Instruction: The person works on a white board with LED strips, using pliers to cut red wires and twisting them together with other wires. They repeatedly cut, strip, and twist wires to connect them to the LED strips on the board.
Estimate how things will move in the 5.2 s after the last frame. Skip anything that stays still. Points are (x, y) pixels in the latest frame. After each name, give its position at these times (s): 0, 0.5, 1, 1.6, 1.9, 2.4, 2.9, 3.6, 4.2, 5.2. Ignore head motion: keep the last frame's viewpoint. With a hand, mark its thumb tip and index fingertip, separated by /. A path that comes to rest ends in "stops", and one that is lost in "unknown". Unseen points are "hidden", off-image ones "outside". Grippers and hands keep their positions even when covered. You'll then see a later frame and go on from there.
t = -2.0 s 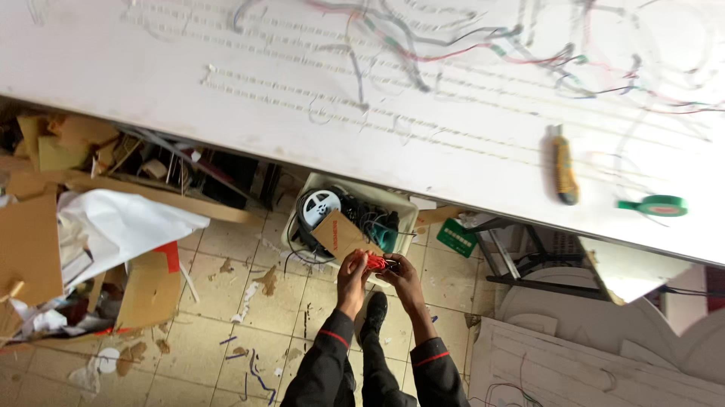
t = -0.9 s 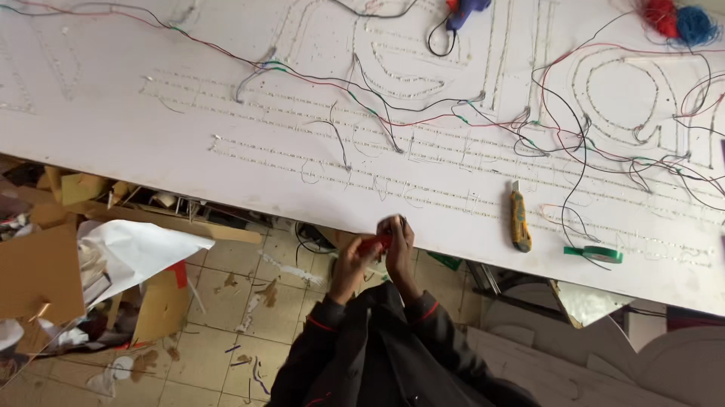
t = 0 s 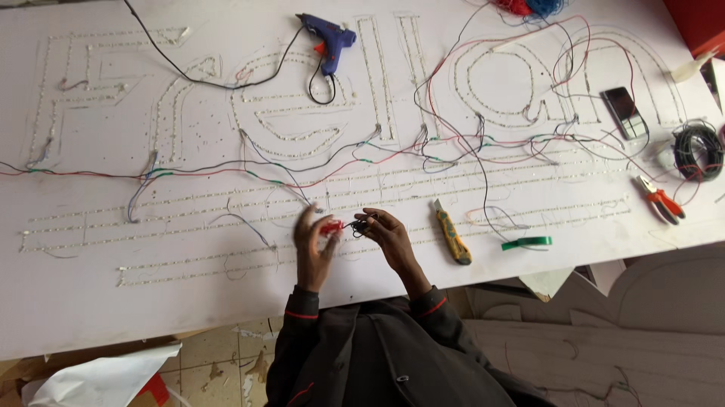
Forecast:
length of thin black wire: (360, 226) (343, 226) (346, 240) (360, 207) (360, 215) (369, 213) (347, 190) (361, 244) (424, 203) (416, 208)
left hand: (341, 228)/(332, 216) (322, 213)/(325, 222) (340, 215)/(342, 218) (279, 213)/(275, 216) (252, 249)/(258, 245) (272, 243)/(271, 242) (361, 250)/(359, 263) (314, 252)/(326, 258) (365, 252)/(358, 228) (296, 244)/(302, 239)
right hand: (368, 219)/(364, 209) (340, 225)/(338, 226) (367, 224)/(367, 218) (431, 195)/(439, 190) (476, 175)/(468, 171) (458, 178)/(460, 163) (362, 236)/(351, 224) (399, 212)/(392, 212) (416, 203)/(409, 204) (393, 229)/(408, 226)

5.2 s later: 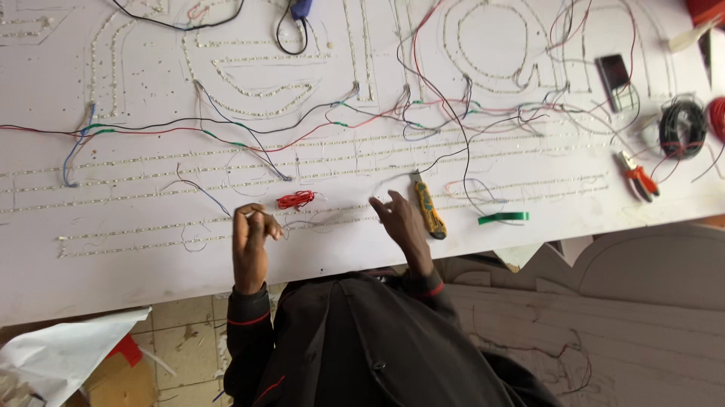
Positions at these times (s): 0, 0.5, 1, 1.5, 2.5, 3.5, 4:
length of thin black wire: (391, 179) (415, 180) (413, 178) (423, 180) (361, 124) (478, 135) (474, 136)
orange-handled pliers: (637, 176) (637, 176) (637, 176) (637, 176) (637, 176) (646, 170) (544, 181)
left hand: (257, 214)/(264, 209) (306, 224)/(313, 217) (303, 218)/(316, 226) (326, 221)/(332, 235) (374, 219)/(365, 232) (586, 174)/(579, 176) (568, 163)/(564, 164)
right hand: (366, 200)/(383, 196) (315, 230)/(328, 249) (311, 222)/(312, 213) (323, 206)/(322, 220) (394, 200)/(394, 195) (627, 180)/(645, 173) (569, 177)/(558, 187)

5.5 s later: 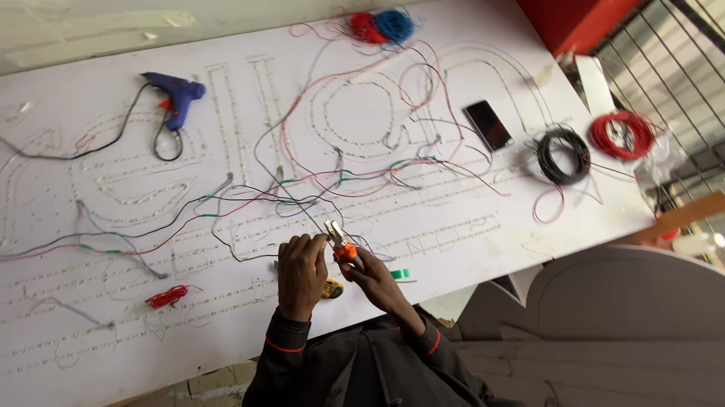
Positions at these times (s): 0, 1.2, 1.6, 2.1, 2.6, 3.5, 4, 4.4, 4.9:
length of thin black wire: (215, 226) (262, 208) (185, 229) (178, 240) (177, 230) (185, 162) (161, 181) (143, 180) (118, 231)
orange-handled pliers: (346, 249) (316, 264) (224, 343) (183, 360) (204, 337) (200, 271) (219, 289) (217, 270) (214, 289)
left hand: (323, 244)/(328, 240) (223, 270)/(235, 268) (171, 325)/(171, 327) (152, 345)/(149, 344) (167, 348)/(174, 339) (180, 278)/(172, 277) (156, 303)/(161, 293) (102, 307)/(98, 295) (68, 299)/(63, 293)
right hand: (340, 268)/(338, 265) (308, 285)/(307, 301) (211, 365)/(237, 381) (164, 379)/(169, 388) (198, 356)/(204, 361) (200, 280)/(223, 271) (222, 302)/(238, 290) (191, 289)/(217, 274) (61, 312)/(69, 314)

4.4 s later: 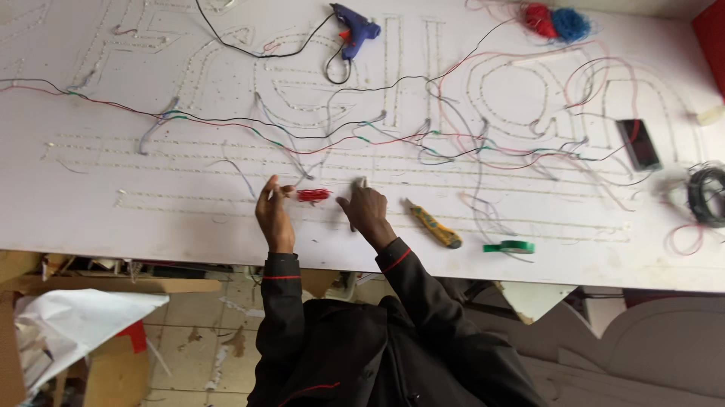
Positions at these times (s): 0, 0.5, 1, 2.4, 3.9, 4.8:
length of thin black wire: (346, 90) (317, 125) (313, 117) (336, 121) (344, 133) (355, 142)
orange-handled pliers: (361, 192) (353, 206) stops
short blue lead wire: (241, 172) (237, 174) (233, 176) (263, 174) (253, 157) (248, 156)
left hand: (277, 186)/(274, 175) (256, 169)/(251, 164) (238, 157)/(235, 157) (261, 157)/(268, 162) (271, 165)/(272, 166) (270, 163)/(269, 163)
right hand: (338, 200)/(356, 196) (254, 176)/(257, 180) (247, 162)/(249, 159) (269, 161)/(269, 157) (271, 155)/(274, 153) (268, 169)/(274, 170)

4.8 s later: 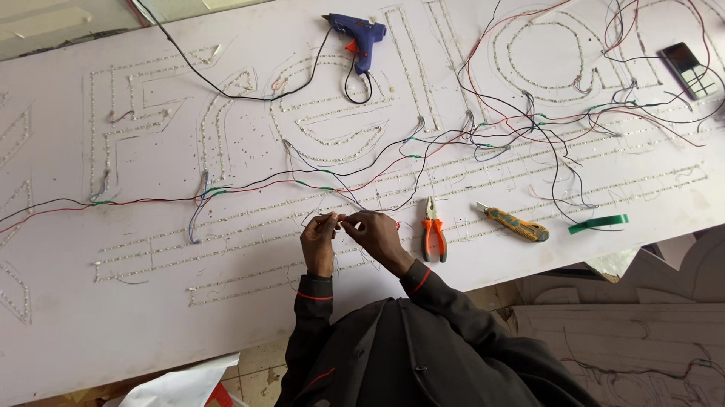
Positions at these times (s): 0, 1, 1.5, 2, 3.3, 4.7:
right hand: (341, 225)/(345, 221) (339, 226)/(344, 219) (346, 210)/(347, 212) (341, 221)/(345, 218) (335, 223)/(338, 218) (334, 229)/(333, 228)

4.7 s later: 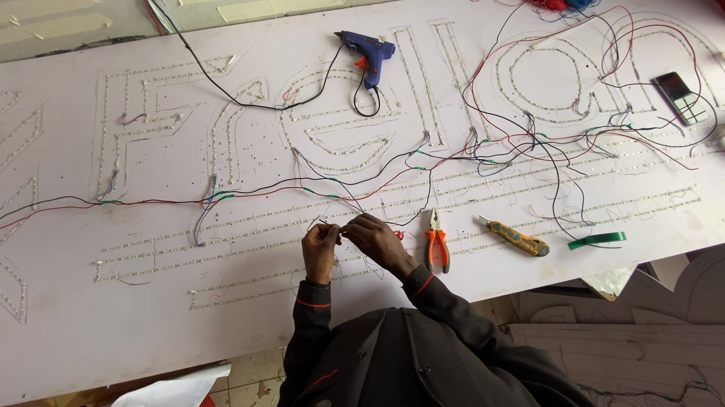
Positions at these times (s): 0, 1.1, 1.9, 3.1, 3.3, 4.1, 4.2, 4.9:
short blue lead wire: (314, 223) (321, 217) (322, 220) (317, 221) (317, 221) (323, 219) (328, 218) (315, 222)
right hand: (343, 234)/(342, 233) (350, 229)/(347, 227) (349, 233)/(349, 219) (353, 228)/(349, 229) (349, 222)/(351, 230) (351, 230)/(349, 235) (350, 228)/(351, 241) (350, 225)/(351, 232)

